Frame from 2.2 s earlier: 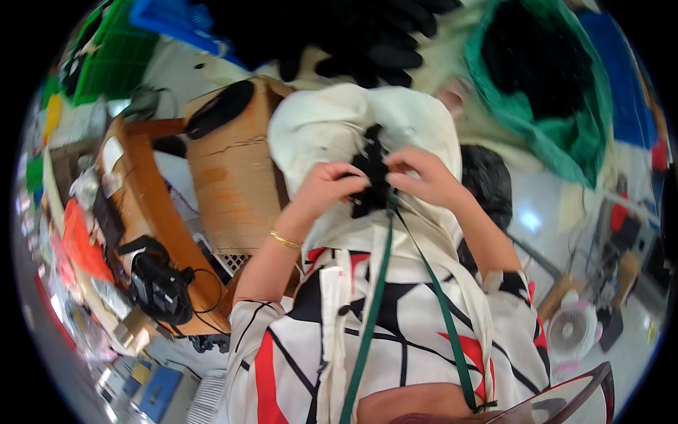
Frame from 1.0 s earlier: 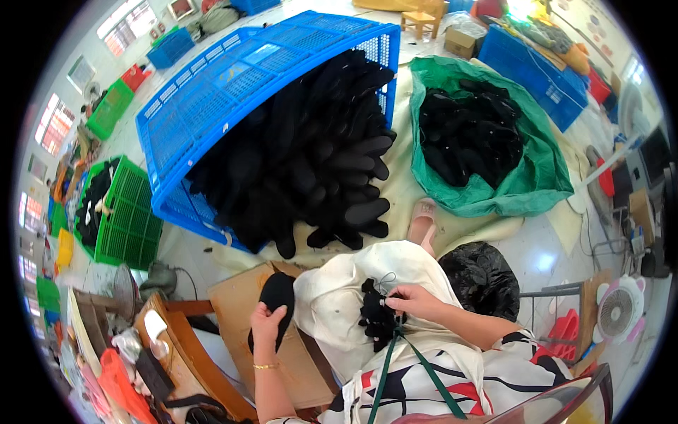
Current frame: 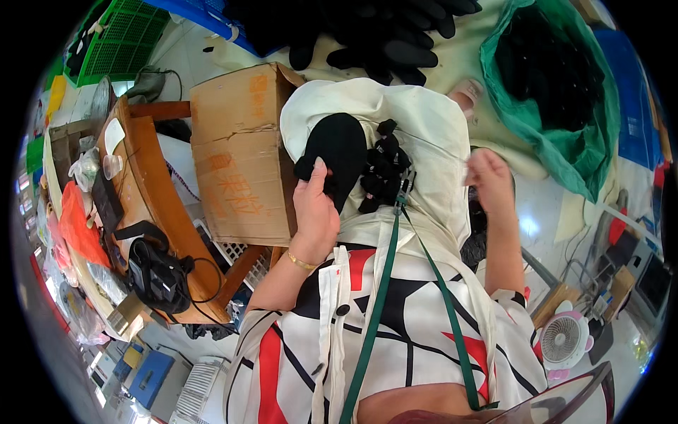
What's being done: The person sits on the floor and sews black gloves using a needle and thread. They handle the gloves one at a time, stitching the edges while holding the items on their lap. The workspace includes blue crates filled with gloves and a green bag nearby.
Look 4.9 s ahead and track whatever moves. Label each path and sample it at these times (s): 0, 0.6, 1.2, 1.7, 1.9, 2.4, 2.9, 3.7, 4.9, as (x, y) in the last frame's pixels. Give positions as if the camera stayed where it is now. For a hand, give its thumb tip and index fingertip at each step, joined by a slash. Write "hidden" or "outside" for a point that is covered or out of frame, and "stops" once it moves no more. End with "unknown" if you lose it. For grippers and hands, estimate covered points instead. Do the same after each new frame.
black cloth shoe: (333, 164) (331, 160) (328, 158) (331, 161) (335, 161) (338, 158) (335, 160) (348, 180) (434, 169)
sewing needle with black thread: (470, 170) (376, 155) (349, 158) (353, 163) (352, 164) (353, 164) hidden hidden (526, 158)
small black fabric bow: (306, 167) (312, 165) (315, 168) (319, 170) (322, 171) (318, 164) hidden hidden (386, 161)
left hand: (318, 162)/(324, 163) (334, 154)/(333, 148) (337, 159)/(333, 151) (339, 160)/(340, 152) (344, 163)/(342, 153) (340, 159)/(340, 158) (344, 162)/(348, 157) (359, 173)/(357, 158) (399, 173)/(390, 169)
right hand: (475, 157)/(467, 163) (386, 159)/(382, 156) (362, 166)/(357, 164) (362, 166)/(361, 167) (360, 168)/(361, 168) (363, 171)/(361, 165) (358, 163)/(363, 156) (356, 143)/(363, 140) (538, 158)/(534, 160)

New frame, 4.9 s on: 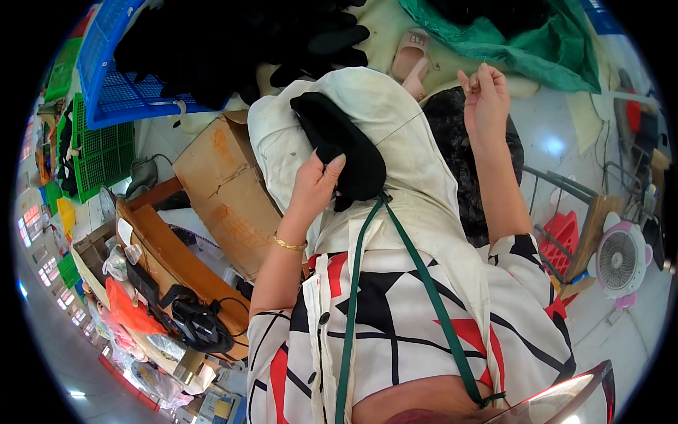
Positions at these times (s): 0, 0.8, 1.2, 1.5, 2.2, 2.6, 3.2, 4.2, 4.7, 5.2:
black cloth shoe: (341, 144) (332, 138) (332, 138) (332, 138) (330, 133) (329, 132) (335, 135) (328, 140) (325, 150) (326, 147)
sewing needle with black thread: (472, 74) (351, 162) (350, 164) (350, 165) (368, 169) (368, 170) (356, 133) hidden hidden (507, 53)
small black fabric bow: (328, 154) (342, 170) (342, 171) (342, 172) (350, 172) (348, 174) hidden hidden (332, 198) (334, 199)
right hand: (485, 66)/(483, 71) (366, 168)/(361, 166) (368, 171)/(361, 166) (367, 171)/(362, 165) (370, 170)/(371, 173) (369, 173)/(371, 172) (370, 149)/(353, 141) (337, 180)/(341, 177) (423, 74)/(415, 82) (522, 46)/(516, 47)

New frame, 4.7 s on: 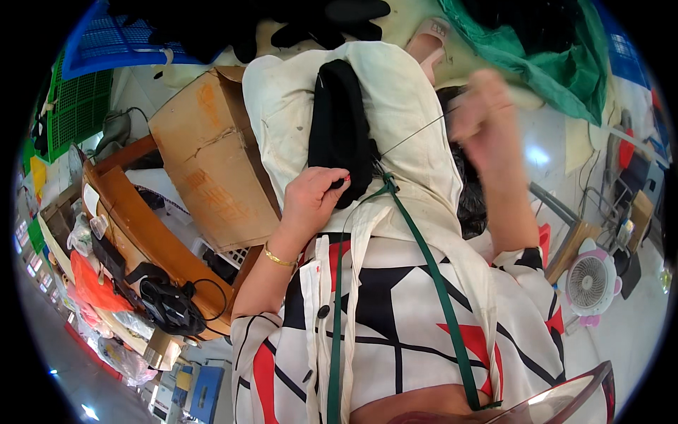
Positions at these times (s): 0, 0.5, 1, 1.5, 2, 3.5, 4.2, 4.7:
sewing needle with black thread: hidden (555, 88) (354, 171) (355, 173) (352, 172) (431, 52) (352, 176) (352, 177)
right hand: (486, 83)/(474, 87) (572, 88)/(566, 86) (370, 176)/(365, 170) (371, 178)/(365, 173) (367, 175)/(362, 171) (488, 24)/(478, 36) (366, 180)/(364, 177) (367, 180)/(364, 179)

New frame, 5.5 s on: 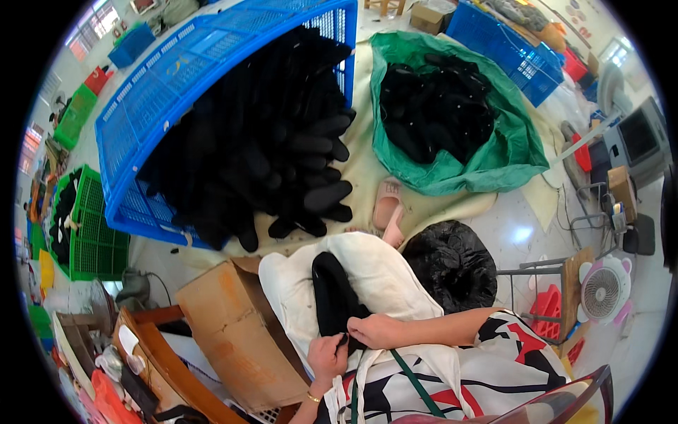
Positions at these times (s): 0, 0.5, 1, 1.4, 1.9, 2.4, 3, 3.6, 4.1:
black cloth shoe: (335, 297) (333, 294) (333, 290) (337, 302) (334, 297) (334, 299) (334, 302) (337, 304) (319, 299)
sewing needle with black thread: hidden hidden hidden hidden (333, 319) (339, 315) (331, 289) (333, 276) (352, 260)
left hand: (345, 344)/(342, 338) (344, 348)/(344, 338) (345, 343)/(343, 335) (346, 342)/(345, 336) (344, 343)/(343, 336) (343, 340)/(342, 334) (342, 339)/(342, 333) (338, 340)/(329, 339) (308, 341)/(301, 338)
right hand: (353, 337)/(355, 330) (343, 330)/(344, 326) (326, 310)/(330, 313) (402, 199)/(403, 211) (356, 323)/(345, 324) (362, 323)/(359, 320) (340, 304)/(347, 302) (336, 285)/(340, 288) (352, 272)/(353, 273)

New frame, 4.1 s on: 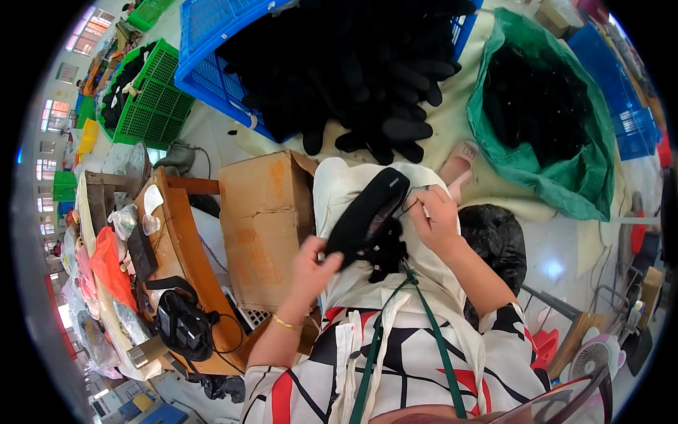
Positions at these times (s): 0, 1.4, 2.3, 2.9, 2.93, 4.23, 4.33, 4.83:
black cloth shoe: (367, 216) (345, 234) (346, 231) (351, 232) (351, 232) (345, 241) stops
sewing needle with black thread: (418, 189) (344, 205) (358, 189) (341, 230) (344, 229) hidden hidden hidden
left hand: (338, 254)/(331, 249) (330, 218)/(322, 215) (333, 218)/(326, 204) (334, 220)/(332, 208) (334, 219)/(331, 208) (326, 211)/(325, 213) stops
right hand: (414, 201)/(415, 202) (345, 217)/(345, 206) (357, 193)/(365, 195) (352, 232)/(354, 239) (352, 231)/(354, 236) (347, 223)/(346, 224) (346, 222)/(346, 223) (343, 230)/(346, 225)

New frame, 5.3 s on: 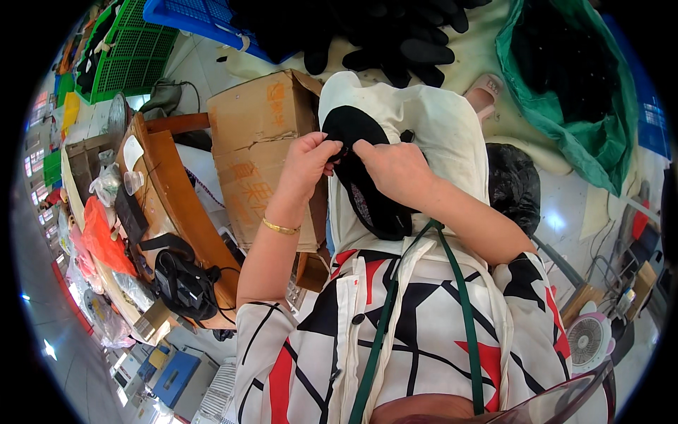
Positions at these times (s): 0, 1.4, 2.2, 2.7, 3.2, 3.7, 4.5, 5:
black cloth shoe: (362, 176) (371, 185) (370, 173) (374, 174) (370, 173) (361, 203) (390, 205) (389, 207)
sewing needle with black thread: hidden hidden hidden (365, 96) (375, 116) (385, 138) (411, 182) (450, 154)
left hand: (339, 142)/(335, 149) (327, 131)/(337, 144) (340, 165)/(346, 154) (353, 160)/(342, 135) (366, 151)/(358, 134) (380, 149)/(382, 141) (399, 168)/(408, 159) (410, 170)/(402, 175)
right hand: (372, 163)/(369, 155) (340, 122)/(347, 119) (452, 92)/(447, 81) (371, 102)/(372, 104) (367, 132)/(371, 153) (406, 133)/(403, 154) (423, 188)/(424, 201) (430, 185)/(434, 186)

